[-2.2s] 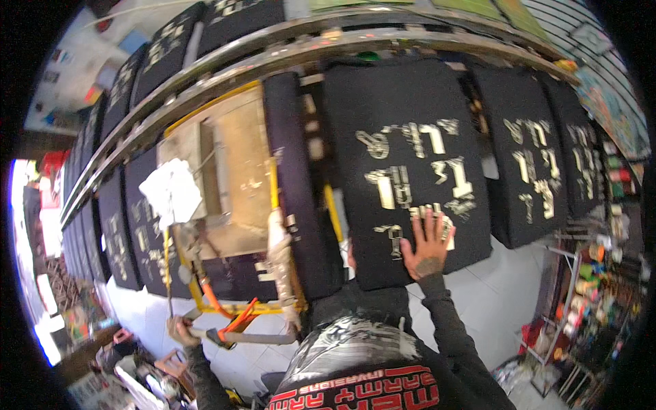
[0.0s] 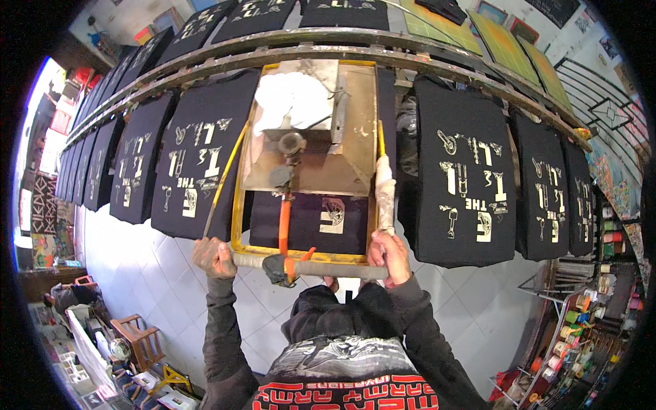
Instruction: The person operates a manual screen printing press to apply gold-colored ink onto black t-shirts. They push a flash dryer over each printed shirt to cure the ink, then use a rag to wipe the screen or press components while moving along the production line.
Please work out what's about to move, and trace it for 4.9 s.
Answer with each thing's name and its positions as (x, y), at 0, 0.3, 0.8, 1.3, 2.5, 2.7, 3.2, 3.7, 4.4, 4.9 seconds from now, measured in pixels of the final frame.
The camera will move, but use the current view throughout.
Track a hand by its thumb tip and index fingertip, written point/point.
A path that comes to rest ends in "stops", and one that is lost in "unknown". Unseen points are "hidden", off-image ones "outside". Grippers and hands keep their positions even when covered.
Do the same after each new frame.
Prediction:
yellow-framed flash dryer: (308, 164) (310, 181) (329, 193) (324, 184) (297, 173) (303, 174) (314, 186) (321, 183) (320, 182) (321, 194)
left hand: (224, 243)/(222, 258) (232, 255)/(228, 269) (254, 283)/(252, 294) (252, 284)/(245, 295) (227, 231)/(216, 237) (237, 240)/(224, 246) (257, 261)/(245, 261) (265, 274)/(255, 270) (266, 272)/(254, 268) (262, 289)/(254, 284)
right hand: (377, 231)/(377, 242) (389, 250)/(390, 260) (408, 259)/(410, 268) (400, 266)/(403, 268) (381, 265)/(381, 259) (390, 268)/(391, 262) (415, 267)/(414, 262) (423, 264)/(421, 263) (427, 260)/(424, 260) (430, 274)/(427, 274)

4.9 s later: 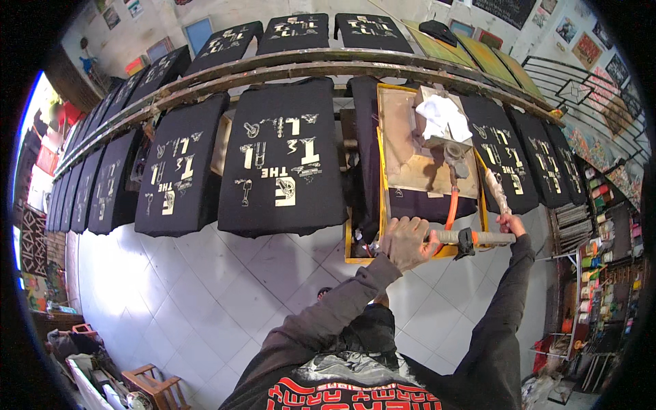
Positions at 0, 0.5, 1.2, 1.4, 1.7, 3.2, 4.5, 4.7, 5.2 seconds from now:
yellow-framed flash dryer: (433, 164) (425, 173) (422, 178) (426, 177) (432, 178) (406, 204) (411, 198) (404, 204) (438, 186)
left hand: (431, 234)/(420, 234) (419, 247)/(411, 250) (409, 293)/(404, 300) (411, 290)/(407, 297) (416, 282)/(415, 296) (435, 319)/(434, 337) (444, 310)/(438, 329) (430, 323)/(425, 341) (445, 316)/(439, 329)
right hand: (501, 218)/(499, 220) (493, 235)/(491, 237) (490, 247)/(487, 252) (493, 244)/(490, 249) (490, 239)/(487, 243) (446, 134)/(439, 120) (487, 107)/(475, 100) (498, 105)/(485, 98) (505, 216)/(496, 210)

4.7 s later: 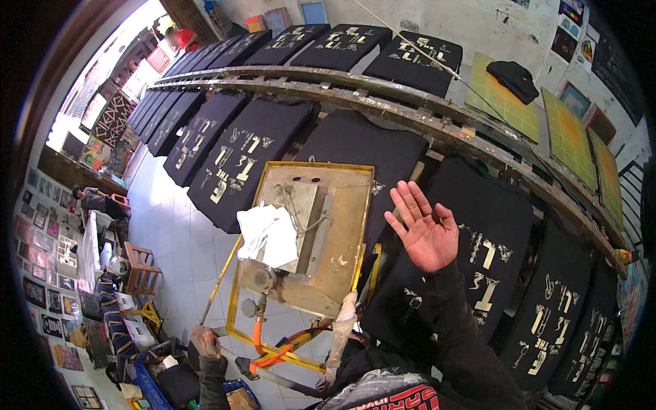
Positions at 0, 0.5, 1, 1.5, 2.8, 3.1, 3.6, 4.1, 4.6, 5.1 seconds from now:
yellow-framed flash dryer: (302, 254) (301, 259) (303, 258) (307, 252) (303, 256) (301, 247) (301, 250) (295, 259) (300, 268) (293, 284)
left hand: (210, 332)/(212, 343) (211, 336)/(213, 343) (223, 347)/(230, 354) (241, 338)/(249, 345) (266, 341)/(266, 349) (273, 348)/(268, 353) (271, 346)/(266, 352) (269, 341)/(266, 348) (270, 339)/(267, 342) (267, 346)/(264, 350)
right hand: (439, 206)/(410, 185) (336, 344)/(354, 332) (353, 334)/(357, 319) (362, 322)/(367, 306) (392, 293)/(393, 282) (401, 295)/(404, 290) (409, 291)/(412, 285) (412, 282)/(416, 275) (416, 270)/(420, 272) (397, 290)/(405, 291)

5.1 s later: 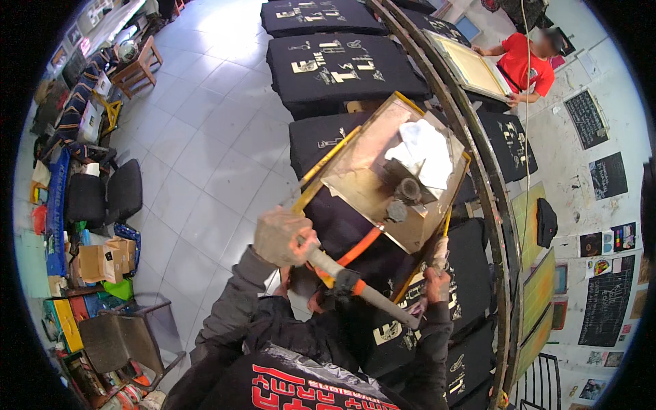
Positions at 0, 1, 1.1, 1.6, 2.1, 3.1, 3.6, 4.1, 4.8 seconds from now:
yellow-framed flash dryer: (379, 200) (329, 206) (327, 202) (329, 189) (288, 186) (283, 180) (311, 175) (311, 166) (308, 162)
left hand: (312, 238)/(302, 240) (229, 297)/(219, 304) (229, 299)/(216, 308) (217, 302)/(206, 303) (182, 300)/(179, 310) (176, 297)/(174, 308) (168, 283)/(169, 287) (169, 267)/(169, 271) (163, 242)/(157, 231)
right hand: (429, 270)/(426, 276) (377, 287)/(378, 275) (374, 284)/(377, 273) (374, 271)/(379, 257) (384, 217)/(398, 197) (412, 242)/(423, 223) (345, 298)/(359, 288) (340, 291)/(356, 271) (329, 277)/(346, 265)

